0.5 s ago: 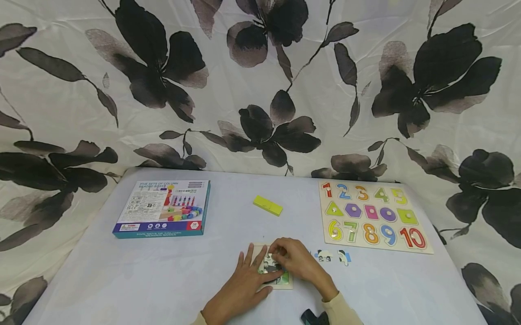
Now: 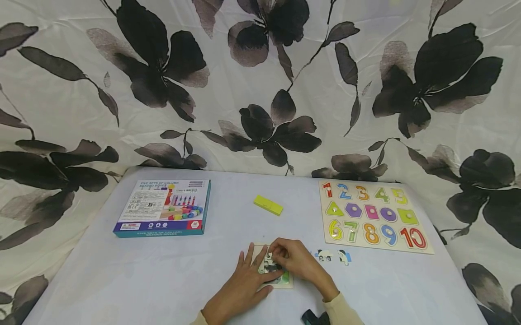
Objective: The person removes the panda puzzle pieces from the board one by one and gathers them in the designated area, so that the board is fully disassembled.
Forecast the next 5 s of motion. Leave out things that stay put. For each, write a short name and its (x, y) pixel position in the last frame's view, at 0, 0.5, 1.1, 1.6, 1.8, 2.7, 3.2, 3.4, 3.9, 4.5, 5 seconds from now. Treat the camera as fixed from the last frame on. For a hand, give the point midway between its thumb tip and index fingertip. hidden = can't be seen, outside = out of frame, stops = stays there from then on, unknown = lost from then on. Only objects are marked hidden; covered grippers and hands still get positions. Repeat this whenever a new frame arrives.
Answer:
black and white panda body puzzle piece: (269, 263) (270, 263) (270, 263) (271, 263) (271, 263) (279, 257) (313, 256) (323, 258) (330, 274) stops
right hand: (263, 254) (262, 254) (262, 253) (262, 253) (262, 253) (274, 247) (306, 247) (317, 251) (323, 265) stops

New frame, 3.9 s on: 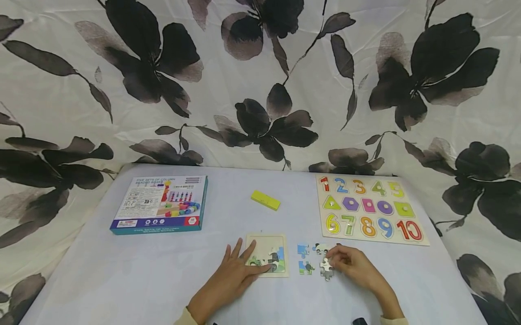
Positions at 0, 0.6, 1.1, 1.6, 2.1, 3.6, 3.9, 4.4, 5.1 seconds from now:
right hand: (320, 259) (319, 260) (319, 260) (313, 253) (276, 249) (275, 247) stops

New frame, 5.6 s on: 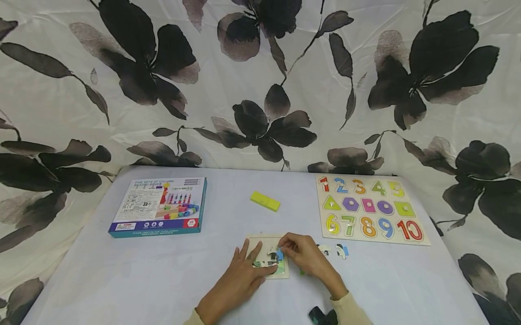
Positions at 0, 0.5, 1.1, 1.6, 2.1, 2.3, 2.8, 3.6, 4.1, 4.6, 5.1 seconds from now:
blue and black edge puzzle piece: (276, 255) (284, 255) (318, 256) (343, 264) (347, 271) stops
right hand: (272, 247) (281, 246) (315, 248) (337, 255) (340, 262) (339, 262) (335, 256) (263, 249) (249, 256) stops

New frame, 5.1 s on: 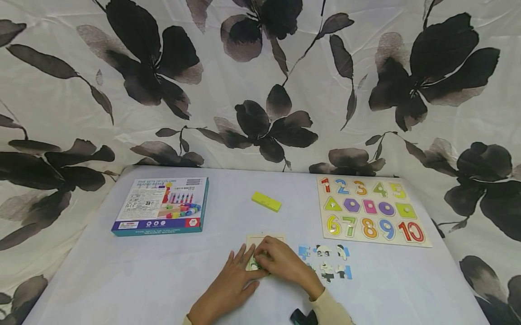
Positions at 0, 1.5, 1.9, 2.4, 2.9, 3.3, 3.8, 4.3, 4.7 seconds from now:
green corner puzzle piece with panda foot: (255, 264) (265, 260) (286, 261) (306, 279) (308, 285) (308, 286) (308, 288) (308, 289) (308, 292)
right hand: (248, 256) (258, 250) (279, 252) (298, 269) (299, 276) (298, 276) (298, 279) (298, 279) (294, 269)

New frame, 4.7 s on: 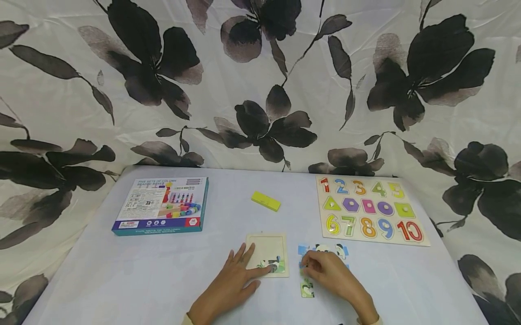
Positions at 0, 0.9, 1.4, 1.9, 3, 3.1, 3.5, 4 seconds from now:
right hand: (294, 268) (262, 261) (262, 261) (261, 259) (262, 261) (261, 261) (261, 261) (264, 257)

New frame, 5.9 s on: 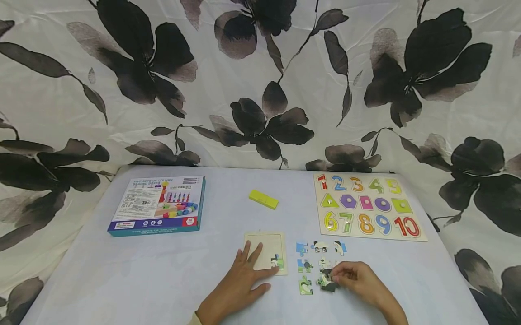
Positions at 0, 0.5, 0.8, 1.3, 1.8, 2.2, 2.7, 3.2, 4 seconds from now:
black and green panda legs puzzle piece: (326, 281) (325, 286) (325, 286) (320, 289) stops
right hand: (322, 276) (320, 280) (320, 278) (286, 258) (270, 254) (269, 255) (270, 255) (270, 254) (267, 258)

